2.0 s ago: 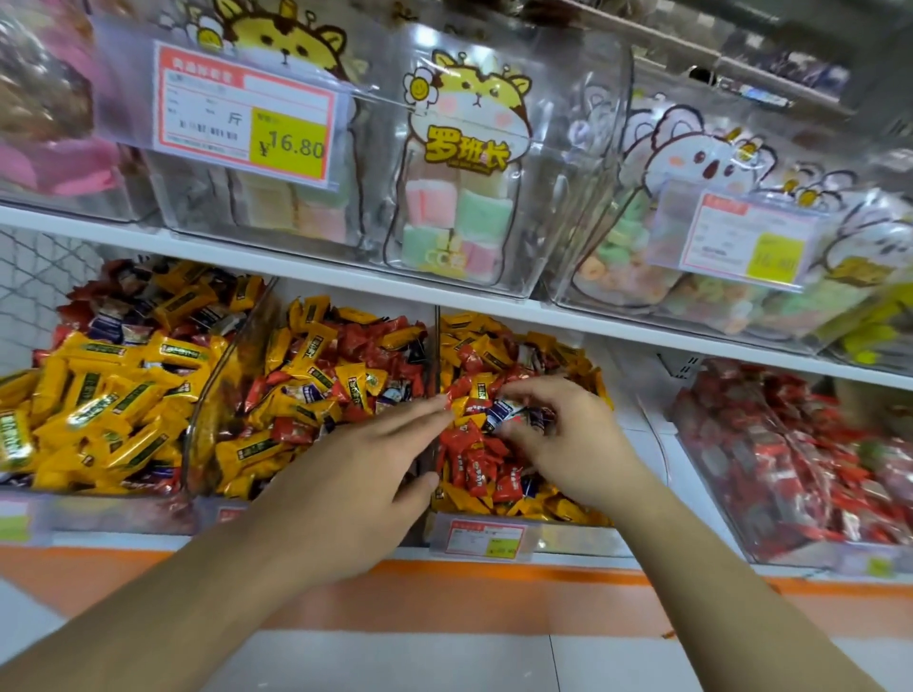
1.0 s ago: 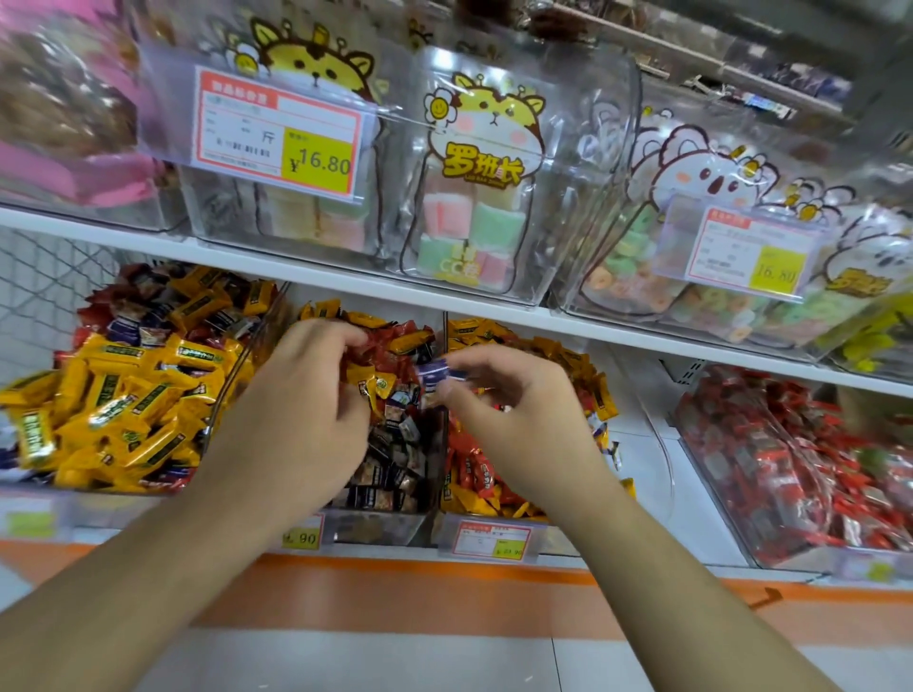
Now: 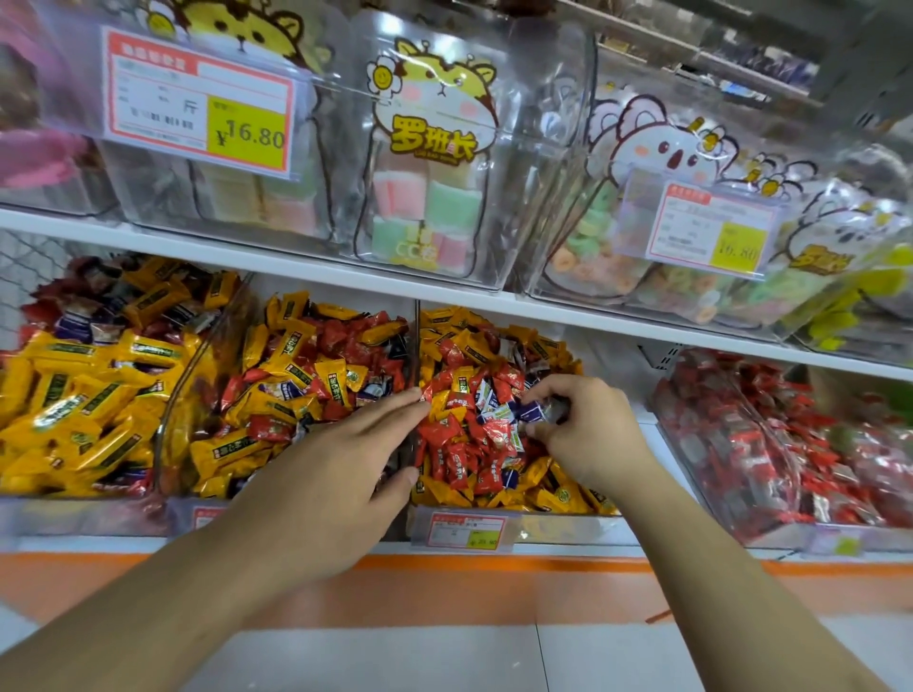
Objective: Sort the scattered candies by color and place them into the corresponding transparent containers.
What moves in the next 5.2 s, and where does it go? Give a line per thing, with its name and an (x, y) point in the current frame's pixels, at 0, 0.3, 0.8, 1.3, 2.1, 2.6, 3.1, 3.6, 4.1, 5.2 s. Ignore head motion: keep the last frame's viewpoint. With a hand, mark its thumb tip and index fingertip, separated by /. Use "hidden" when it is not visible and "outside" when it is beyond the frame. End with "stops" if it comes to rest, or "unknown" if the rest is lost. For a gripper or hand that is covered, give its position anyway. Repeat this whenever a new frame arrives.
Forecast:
blue and white wrapped candy: (534, 414) (543, 381) (357, 386) hidden hidden hidden hidden hidden hidden hidden
blue and white wrapped candy: (492, 405) (492, 405) (492, 405) (492, 405) (427, 397) hidden hidden hidden hidden hidden
blue and white wrapped candy: hidden hidden hidden hidden hidden (483, 401) (499, 408) (417, 370) hidden hidden
left hand: (428, 455)/(441, 369) (412, 447)/(432, 372) (296, 398)/(322, 345) (428, 451)/(437, 370) (345, 404)/(371, 339) (426, 452)/(431, 364) (426, 456)/(438, 372) (333, 396)/(363, 344) (442, 466)/(445, 375) (441, 471)/(447, 390)
right hand: (528, 426)/(528, 406) (530, 394)/(533, 377) (383, 414)/(373, 364) (520, 407)/(502, 387) (454, 387)/(442, 375) (494, 413)/(469, 371) (500, 423)/(495, 402) (410, 382)/(421, 363) (525, 476)/(527, 449) (531, 434)/(531, 444)

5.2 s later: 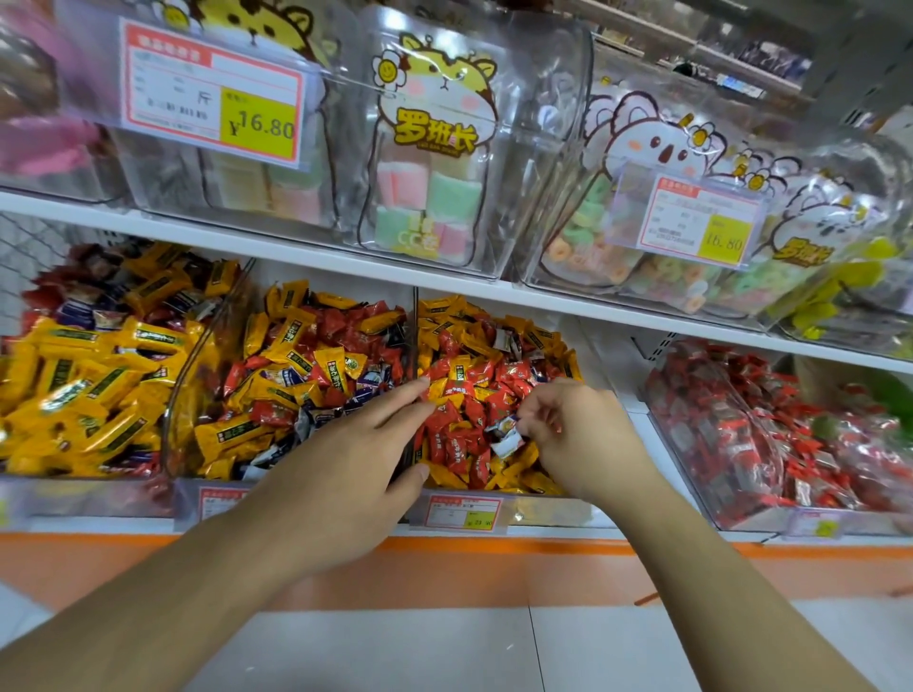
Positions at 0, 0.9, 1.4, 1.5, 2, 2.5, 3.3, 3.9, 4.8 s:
blue and white wrapped candy: (506, 442) (506, 442) (514, 440) (515, 438) (405, 400) hidden hidden hidden hidden
blue and white wrapped candy: hidden hidden hidden hidden hidden hidden (545, 395) (434, 383) hidden
left hand: (440, 453)/(446, 377) (407, 435)/(423, 356) (428, 450)/(445, 373) (427, 453)/(445, 379) (427, 432)/(429, 391) (442, 444)/(454, 367) (441, 445)/(453, 377) (431, 417)/(433, 373) (433, 436)/(452, 366)
right hand: (526, 420)/(526, 430) (513, 437)/(514, 410) (526, 439)/(523, 436) (548, 430)/(532, 433) (432, 403)/(439, 382) (574, 395)/(564, 371) (549, 393)/(545, 386) (448, 385)/(450, 372) (521, 382)/(523, 355)

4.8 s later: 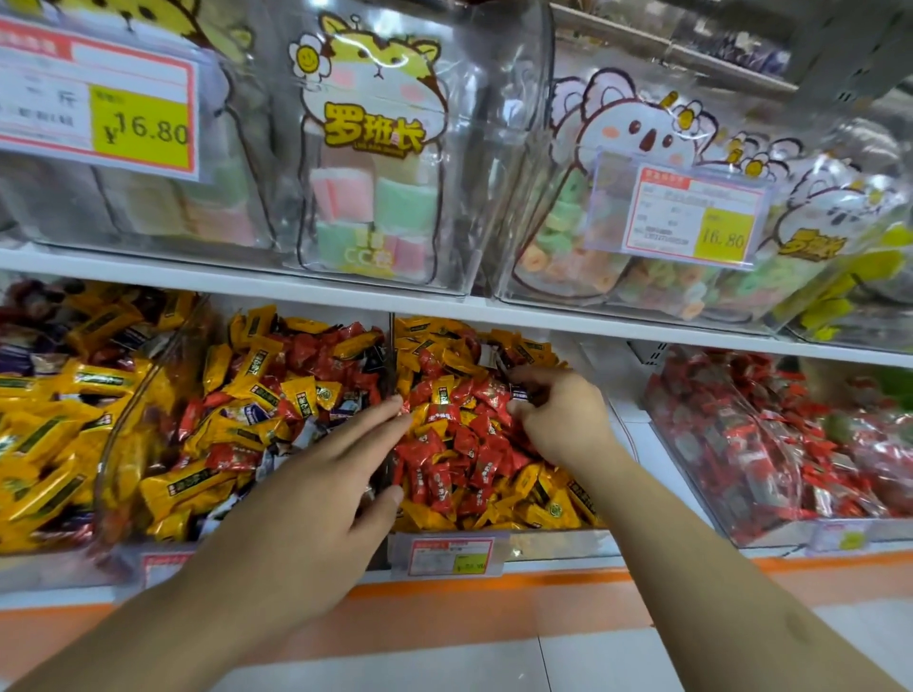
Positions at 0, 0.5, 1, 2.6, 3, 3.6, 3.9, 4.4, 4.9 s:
blue and white wrapped candy: (519, 394) (529, 388) (385, 392) hidden hidden hidden hidden hidden hidden
left hand: (409, 476)/(426, 394) (412, 475)/(424, 391) (372, 449)/(366, 425) (403, 466)/(411, 394) (405, 453)/(415, 381) (309, 415)/(334, 358) (387, 465)/(404, 373) (362, 454)/(385, 377) (332, 434)/(355, 375)
right hand: (510, 401)/(510, 372) (518, 398)/(524, 375) (370, 408)/(380, 380) (497, 369)/(481, 355) (511, 369)/(506, 367) (399, 380)/(394, 361) (509, 404)/(493, 372) (511, 388)/(512, 387) (470, 389)/(453, 373)

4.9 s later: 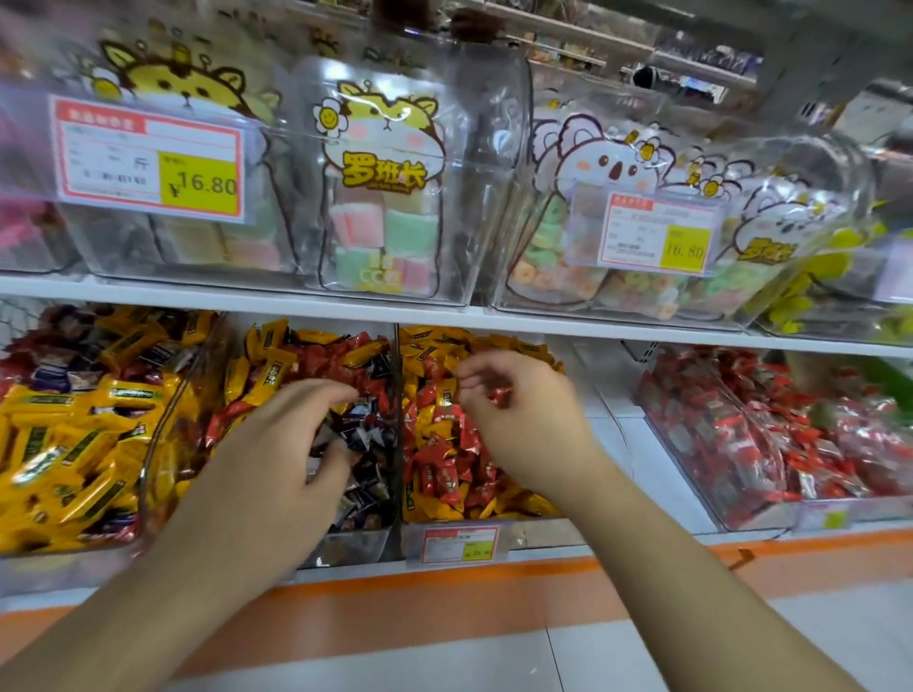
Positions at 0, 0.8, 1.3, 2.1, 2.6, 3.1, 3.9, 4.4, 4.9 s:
blue and white wrapped candy: hidden (528, 394) (521, 392) (392, 436) hidden hidden hidden hidden hidden
blue and white wrapped candy: hidden (520, 413) (520, 413) (520, 413) (471, 415) (413, 417) hidden hidden hidden
blue and white wrapped candy: hidden hidden hidden hidden hidden hidden (555, 420) (534, 399) hidden
left hand: (349, 434)/(367, 381) (541, 412)/(540, 359) (525, 396)/(535, 384) (393, 429)/(397, 388) (391, 439)/(407, 397) (426, 426)/(423, 408) (422, 450)/(429, 397) (418, 452)/(434, 403) (351, 422)/(361, 373)
right hand: (471, 390)/(455, 375) (621, 417)/(606, 391) (620, 414)/(605, 388) (575, 417)/(561, 381) (543, 415)/(529, 410) (420, 407)/(420, 395) (561, 430)/(552, 416) (545, 397)/(548, 402) (540, 389)/(518, 379)

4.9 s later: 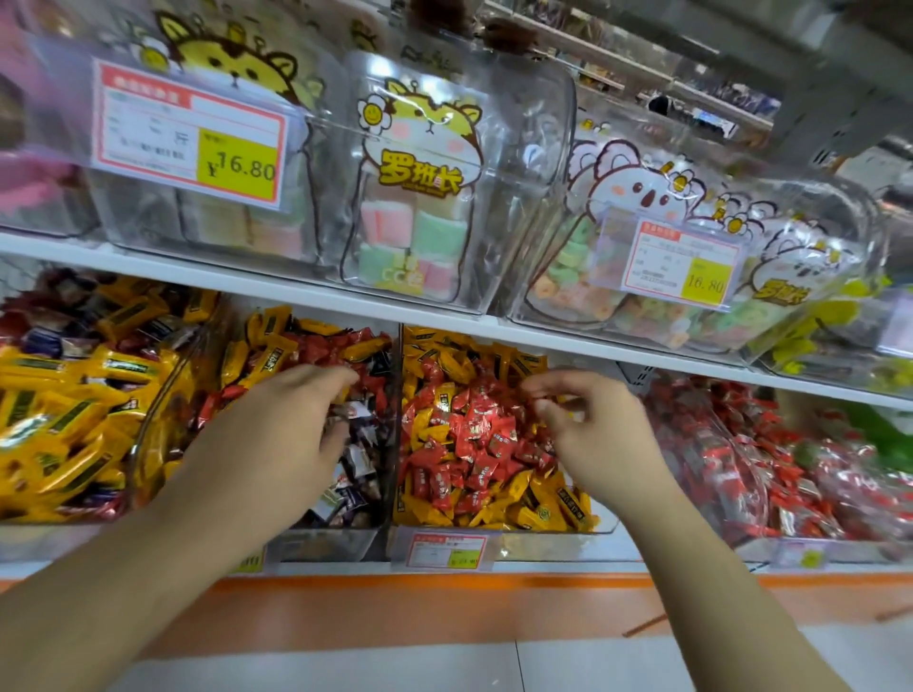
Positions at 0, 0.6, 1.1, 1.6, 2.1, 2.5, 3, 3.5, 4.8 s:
blue and white wrapped candy: hidden (564, 438) (542, 417) (375, 415) hidden hidden hidden hidden hidden
blue and white wrapped candy: hidden hidden hidden hidden (573, 462) (568, 456) (548, 435) (519, 406) hidden
left hand: (350, 417)/(365, 369) (429, 468)/(447, 409) (427, 460)/(443, 417) (390, 422)/(394, 411) (525, 453)/(537, 424) (574, 465)/(584, 432) (583, 460)/(594, 461) (520, 383)/(524, 382) (423, 444)/(429, 379)
right hand: (541, 403)/(520, 390) (547, 440)/(535, 439) (574, 419)/(565, 427) (460, 416)/(452, 402) (604, 429)/(595, 419) (622, 430)/(603, 420) (632, 434)/(610, 421) (617, 426)/(593, 415) (467, 391)/(457, 363)

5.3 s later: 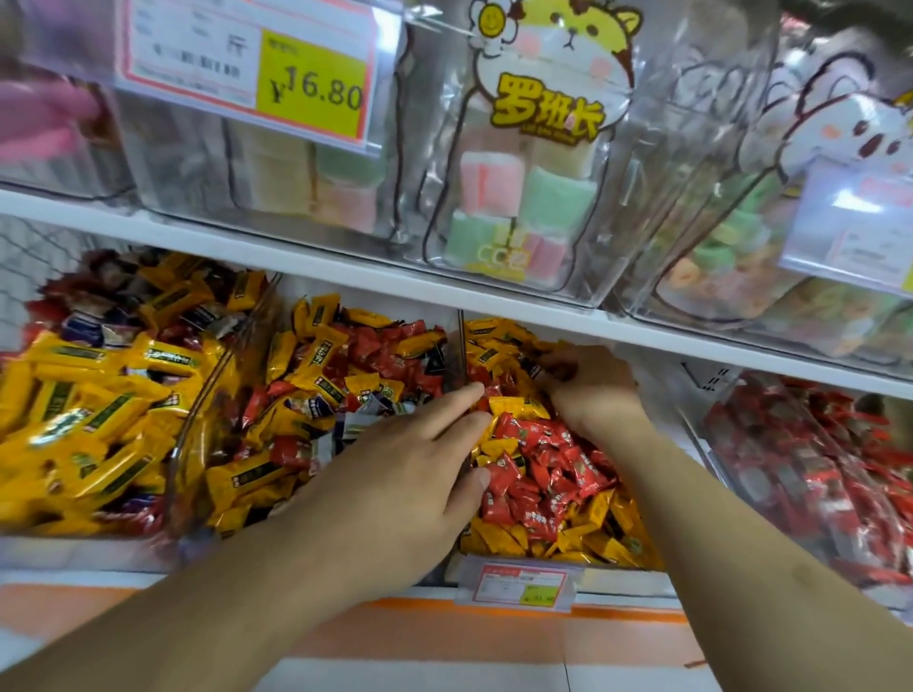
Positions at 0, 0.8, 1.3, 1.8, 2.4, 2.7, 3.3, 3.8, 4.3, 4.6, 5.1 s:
bunch of red wrapped candies: hidden hidden hidden hidden (598, 445) (603, 448) (565, 410) (164, 387) (145, 382) (136, 380) (136, 380)
left hand: (498, 457)/(500, 382) (362, 383)/(383, 357) (515, 480)/(514, 387) (514, 490)/(521, 397) (504, 487)/(511, 398) (502, 485)/(509, 396) (400, 444)/(416, 370) (41, 367)/(67, 350) outside/(29, 286) (287, 410)/(313, 335) (502, 487)/(508, 393)
right hand: (539, 373)/(536, 363) (504, 398)/(488, 380) (490, 487)/(489, 405) (564, 433)/(562, 385) (572, 456)/(582, 396) (590, 459)/(579, 437) (545, 409)/(550, 381) (85, 411)/(46, 364) (81, 365)/(78, 252) (408, 406)/(400, 340) (540, 484)/(544, 415)

